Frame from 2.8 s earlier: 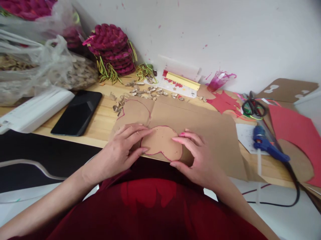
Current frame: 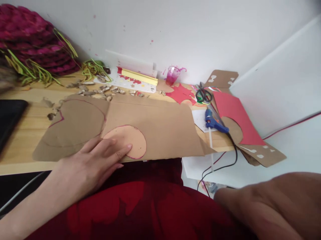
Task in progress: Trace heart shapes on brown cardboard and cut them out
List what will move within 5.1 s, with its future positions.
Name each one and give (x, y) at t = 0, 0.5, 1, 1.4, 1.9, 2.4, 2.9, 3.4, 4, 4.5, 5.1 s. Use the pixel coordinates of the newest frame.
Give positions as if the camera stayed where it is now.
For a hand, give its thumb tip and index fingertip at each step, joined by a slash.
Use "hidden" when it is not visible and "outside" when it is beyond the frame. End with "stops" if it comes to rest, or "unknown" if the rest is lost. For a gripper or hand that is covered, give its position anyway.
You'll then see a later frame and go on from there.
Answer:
heart-shaped cardboard template: hidden hidden (126, 141) (126, 141) (129, 141) (153, 130) (174, 138) (175, 139) (175, 142) (175, 140) (165, 140)

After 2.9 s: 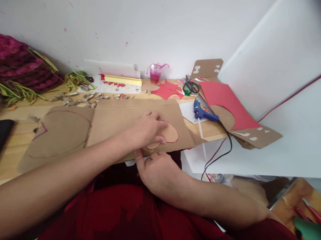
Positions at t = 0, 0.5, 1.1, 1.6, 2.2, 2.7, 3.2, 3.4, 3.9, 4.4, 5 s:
heart-shaped cardboard template: (162, 134) (163, 135) (162, 137) (159, 135) (152, 137) (112, 143) (107, 146) (109, 146) stops
left hand: (163, 137)/(166, 127) (155, 138)/(166, 132) (155, 132)/(166, 129) (111, 144)/(119, 132) (92, 168)/(92, 147) (95, 168)/(88, 145) (93, 167)/(93, 152) (95, 167)/(94, 152) (97, 165)/(94, 152) (94, 165)/(97, 155) (96, 167)/(99, 158)
right hand: (146, 166)/(136, 150) (143, 167)/(137, 149) (143, 169)/(137, 150) (155, 153)/(154, 139) (149, 146)/(150, 124) (113, 155)/(113, 128) (110, 161)/(111, 134) (122, 161)/(121, 142) (122, 161)/(121, 145) (122, 160)/(120, 144) (124, 163)/(120, 146)

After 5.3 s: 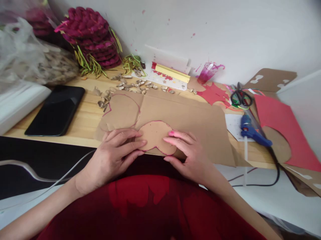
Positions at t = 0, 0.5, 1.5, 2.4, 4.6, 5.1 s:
pink and white marker: hidden hidden hidden (218, 70) hidden (240, 79)
left hand: (139, 150)/(145, 143) (139, 150)/(146, 144) (141, 145)/(149, 142) (142, 151)/(163, 141) (151, 145)/(164, 142) (152, 142)/(163, 143)
right hand: (164, 157)/(164, 139) (165, 155)/(164, 140) (165, 153)/(164, 138) (213, 73)/(212, 70) unknown

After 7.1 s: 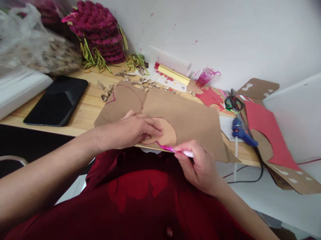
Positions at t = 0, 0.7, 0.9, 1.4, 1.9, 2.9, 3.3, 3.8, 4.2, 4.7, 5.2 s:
pink and white marker: (177, 151) (187, 155) (185, 153) (185, 155) (188, 155) (193, 150) (191, 151) (193, 148) (194, 140) (191, 129) (185, 114)
left hand: (150, 131)/(161, 137) (154, 134)/(162, 137) (154, 133)/(162, 136) (154, 132)/(163, 137) (153, 133)/(163, 137) (154, 133)/(163, 138) (150, 137)/(162, 141) stops
right hand: (176, 153)/(175, 152) (188, 155)/(186, 154) (185, 156)/(183, 154) (186, 158)/(184, 156) (189, 156)/(187, 155) (195, 149)/(194, 150) (192, 151)/(189, 151) (195, 146)/(194, 149) (196, 136)/(194, 139) (193, 121)/(192, 128) (184, 107)/(185, 113)

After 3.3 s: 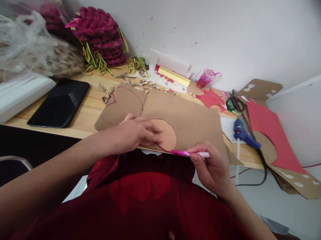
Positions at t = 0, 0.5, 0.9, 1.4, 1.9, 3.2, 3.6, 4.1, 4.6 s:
pink and white marker: (190, 153) (193, 150) (193, 142) (191, 131) (184, 115) (175, 111) (175, 111) (182, 116) (188, 124)
left hand: (150, 138)/(162, 143) (150, 139)/(162, 143) (148, 137)/(162, 144) (143, 135)/(161, 144) (148, 136)/(163, 145) stops
right hand: (191, 153)/(188, 153) (195, 148)/(194, 151) (195, 137)/(194, 141) (192, 123)/(192, 129) (184, 108)/(185, 114) (175, 106)/(175, 112) (175, 106)/(176, 112) (183, 111)/(184, 116) (188, 120)/(188, 124)

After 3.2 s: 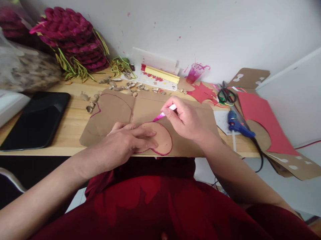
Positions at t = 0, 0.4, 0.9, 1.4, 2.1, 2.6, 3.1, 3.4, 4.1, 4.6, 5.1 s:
pink and white marker: (165, 113) (165, 113) (173, 117) (180, 124) (187, 141) (187, 155) (181, 162) (186, 144) (137, 117) (134, 117) (139, 111)
left hand: (140, 143)/(156, 148) (142, 144)/(155, 147) (141, 143)/(155, 147) (142, 143)/(156, 148) (138, 143)/(153, 147) (138, 141)/(155, 148) (141, 141)/(156, 146) (141, 142)/(157, 145) (151, 150)/(156, 139) stops
right hand: (164, 108)/(165, 113) (164, 108)/(166, 113) (173, 112)/(175, 117) (180, 121)/(181, 125) (186, 140)/(186, 143) (185, 155)/(185, 158) (181, 161)/(181, 165) (187, 141)/(185, 144) (132, 110)/(139, 116) (127, 111)/(135, 116) (134, 104)/(143, 109)

